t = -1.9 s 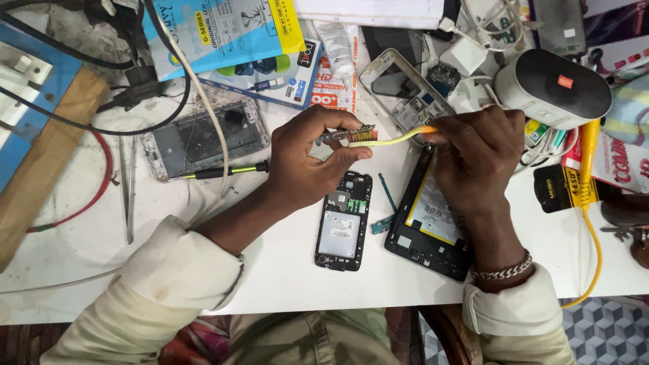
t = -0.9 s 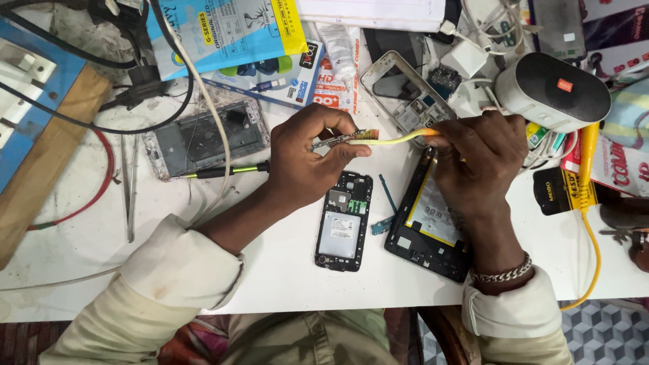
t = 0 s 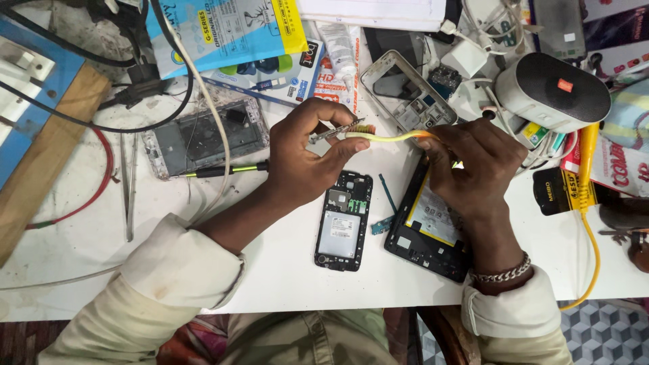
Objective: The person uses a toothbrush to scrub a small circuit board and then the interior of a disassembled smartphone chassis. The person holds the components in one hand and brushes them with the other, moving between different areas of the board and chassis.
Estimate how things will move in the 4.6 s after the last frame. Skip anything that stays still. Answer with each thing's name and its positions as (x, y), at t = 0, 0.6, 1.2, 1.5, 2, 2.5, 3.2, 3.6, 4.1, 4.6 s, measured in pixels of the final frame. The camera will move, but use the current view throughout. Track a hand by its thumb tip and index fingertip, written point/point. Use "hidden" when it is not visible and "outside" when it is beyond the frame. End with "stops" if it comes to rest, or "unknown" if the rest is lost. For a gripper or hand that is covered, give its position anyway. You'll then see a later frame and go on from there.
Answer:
yellow and orange toothbrush: (411, 135) (410, 138) (409, 138) (407, 137) (404, 136) (401, 137) (402, 128) (423, 118) (407, 124) (404, 126)
blue-green phone circuit board: (338, 131) (356, 131) (350, 134) (348, 132) (350, 129) (351, 127) (343, 112) (353, 117) (341, 124) (339, 127)
left hand: (366, 142)/(348, 124) (368, 150)/(365, 125) (367, 148)/(357, 128) (365, 142)/(355, 126) (358, 138)/(356, 122) (362, 137)/(355, 121) (356, 128)/(352, 99) (350, 127)/(356, 95) (343, 132)/(352, 104) (336, 135)/(348, 108)
right hand: (426, 134)/(433, 131) (424, 133)/(434, 132) (428, 134)/(435, 134) (426, 135)/(431, 133) (419, 135)/(428, 132) (414, 141)/(423, 137) (417, 131)/(420, 132) (433, 119)/(441, 129) (420, 129)/(428, 134) (411, 130)/(423, 136)

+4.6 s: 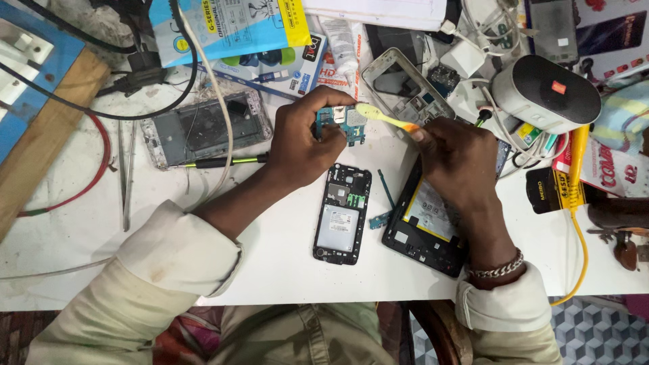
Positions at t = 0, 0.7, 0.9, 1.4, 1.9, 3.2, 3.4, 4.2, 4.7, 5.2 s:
yellow and orange toothbrush: (405, 125) (396, 140) (401, 133) (406, 133) (410, 124) (401, 128) (400, 130) (435, 103) (442, 95) (438, 94)
blue-green phone circuit board: (341, 124) (337, 117) (337, 117) (347, 117) (368, 107) (369, 94) (371, 99) (379, 187) (375, 184) (373, 160)
left hand: (338, 132)/(351, 105) (329, 125)/(347, 108) (328, 125)/(347, 106) (336, 125)/(361, 106) (348, 118)/(365, 93) (344, 109)/(359, 86) (343, 109)/(360, 89) (355, 125)/(354, 118) (379, 194)/(382, 149) (368, 171)/(362, 156)
right hand: (412, 129)/(423, 135) (409, 143)/(412, 140) (416, 133)/(419, 134) (418, 134)/(423, 135) (422, 126)/(431, 132) (419, 133)/(422, 133) (423, 134)/(426, 133) (445, 115)/(448, 128) (450, 106)/(456, 117) (449, 105)/(452, 117)

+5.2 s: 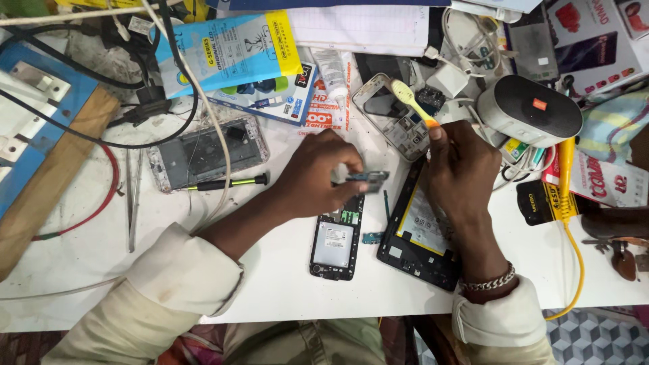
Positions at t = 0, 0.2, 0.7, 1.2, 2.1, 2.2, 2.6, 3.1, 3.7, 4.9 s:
yellow and orange toothbrush: (425, 116) (427, 118) (397, 137) (388, 139) (391, 138) (394, 134) (383, 148) (390, 147) (391, 146) (466, 120)
blue-green phone circuit board: (366, 179) (354, 147) (336, 121) (331, 125) (333, 124) (334, 127) stops
left hand: (362, 190)/(355, 176) (353, 155)/(341, 152) (333, 132)/(333, 103) (326, 141)/(335, 108) (338, 134)/(343, 110) (338, 135)/(344, 114) (337, 138)/(345, 117) (339, 138)/(346, 118) (341, 141)/(347, 117) (341, 139)/(339, 116)
right hand: (435, 125)/(439, 136) (435, 125)/(441, 138) (408, 141)/(414, 146) (400, 143)/(409, 145) (404, 144)/(410, 145) (405, 140)/(412, 143) (398, 153)/(404, 154) (405, 150)/(411, 151) (404, 149)/(413, 154) (472, 123)/(466, 148)

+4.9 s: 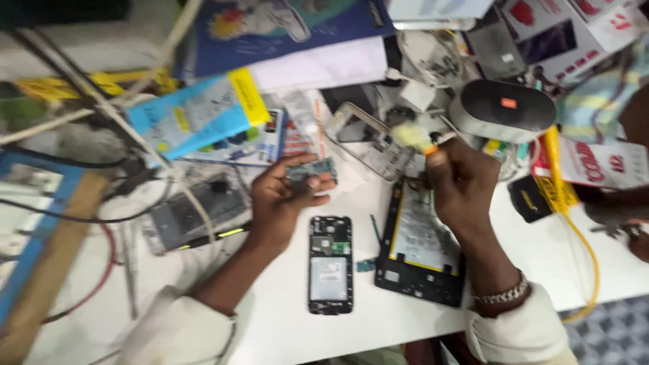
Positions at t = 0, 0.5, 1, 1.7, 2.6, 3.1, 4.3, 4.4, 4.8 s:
yellow and orange toothbrush: (427, 147) (365, 183) (363, 183) (365, 180) (368, 184) (373, 181) (366, 188) (362, 190) (367, 175)
blue-green phone circuit board: (311, 172) (311, 184) (312, 180) (310, 181) (314, 183) (316, 188) (299, 175) (298, 175) (313, 181)
left hand: (317, 181)/(313, 159) (303, 178)/(317, 171) (302, 178)/(316, 171) (300, 177)/(316, 178) (306, 182)/(321, 184) (307, 187)/(323, 185) (290, 173)/(303, 165) (290, 172)/(303, 164) (292, 175)/(315, 164)
right hand: (432, 150)/(434, 172) (376, 183)/(388, 185) (371, 183)/(388, 189) (376, 181)/(385, 183) (379, 183)/(390, 184) (380, 177)/(399, 184) (375, 189)/(385, 188) (369, 189)/(381, 192) (382, 175)/(388, 179)

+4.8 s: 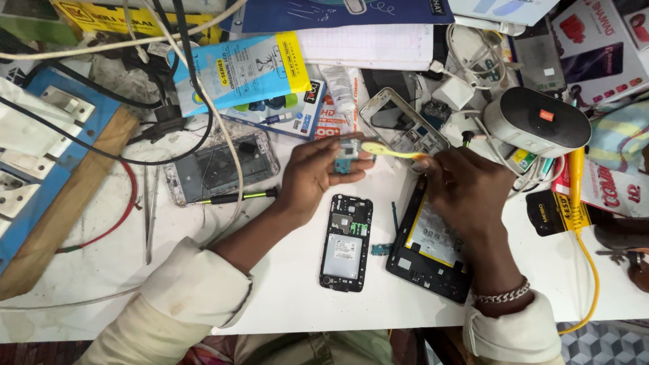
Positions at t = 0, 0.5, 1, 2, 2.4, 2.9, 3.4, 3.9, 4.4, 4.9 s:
yellow and orange toothbrush: (412, 155) (391, 169) (431, 136) (421, 165) (421, 168) (419, 176) (404, 199) (387, 166) (379, 162) (390, 159)
blue-green phone circuit board: (354, 154) (355, 147) (366, 167) (372, 177) (368, 172) (368, 170) (378, 185) (344, 154) (329, 144) (335, 149)
left hand: (334, 144)/(357, 137) (326, 141)/(350, 142) (344, 154)/(368, 162) (355, 164)/(375, 171) (350, 159)/(368, 166) (352, 159)/(368, 164) (371, 181)/(379, 160) (337, 150)/(360, 141) (327, 141)/(348, 129) (335, 145)/(353, 139)
right hand: (427, 157)/(433, 162) (400, 169)/(418, 179) (411, 169)/(406, 162) (399, 186)/(397, 185) (398, 187)/(395, 181) (394, 189)/(394, 183) (371, 204)/(380, 183) (392, 177)/(396, 162) (398, 169)/(400, 170) (415, 171)/(408, 167)

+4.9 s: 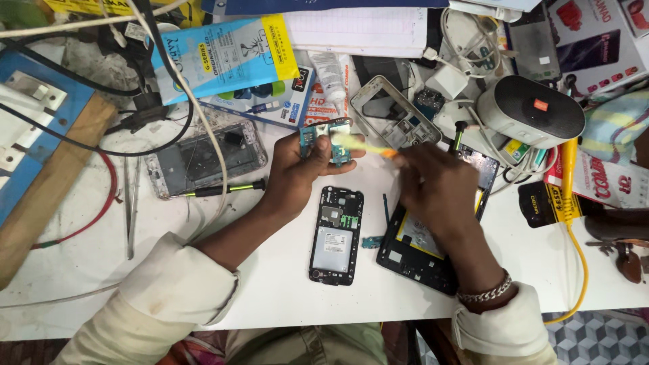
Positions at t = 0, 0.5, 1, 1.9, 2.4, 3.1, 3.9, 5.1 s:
yellow and orange toothbrush: (382, 151) (388, 154) (390, 151) (382, 158) (382, 158) (382, 155) (375, 156) (370, 160)
blue-green phone circuit board: (326, 140) (327, 145) (319, 150) (319, 146) (316, 144) (316, 143) (319, 145) (308, 149)
left hand: (324, 136)/(343, 129) (350, 168)/(352, 138) (350, 164)/(348, 145) (349, 162)/(345, 138) (347, 162)/(342, 134) (347, 159)/(340, 130) (347, 160)/(342, 136) (329, 145)/(336, 152)
right hand: (408, 163)/(400, 159) (416, 161)/(409, 152) (417, 159)/(413, 150) (398, 160)/(400, 158) (398, 158)/(402, 160) (397, 156)/(401, 158) (390, 160)/(391, 159) (387, 159)/(393, 159)

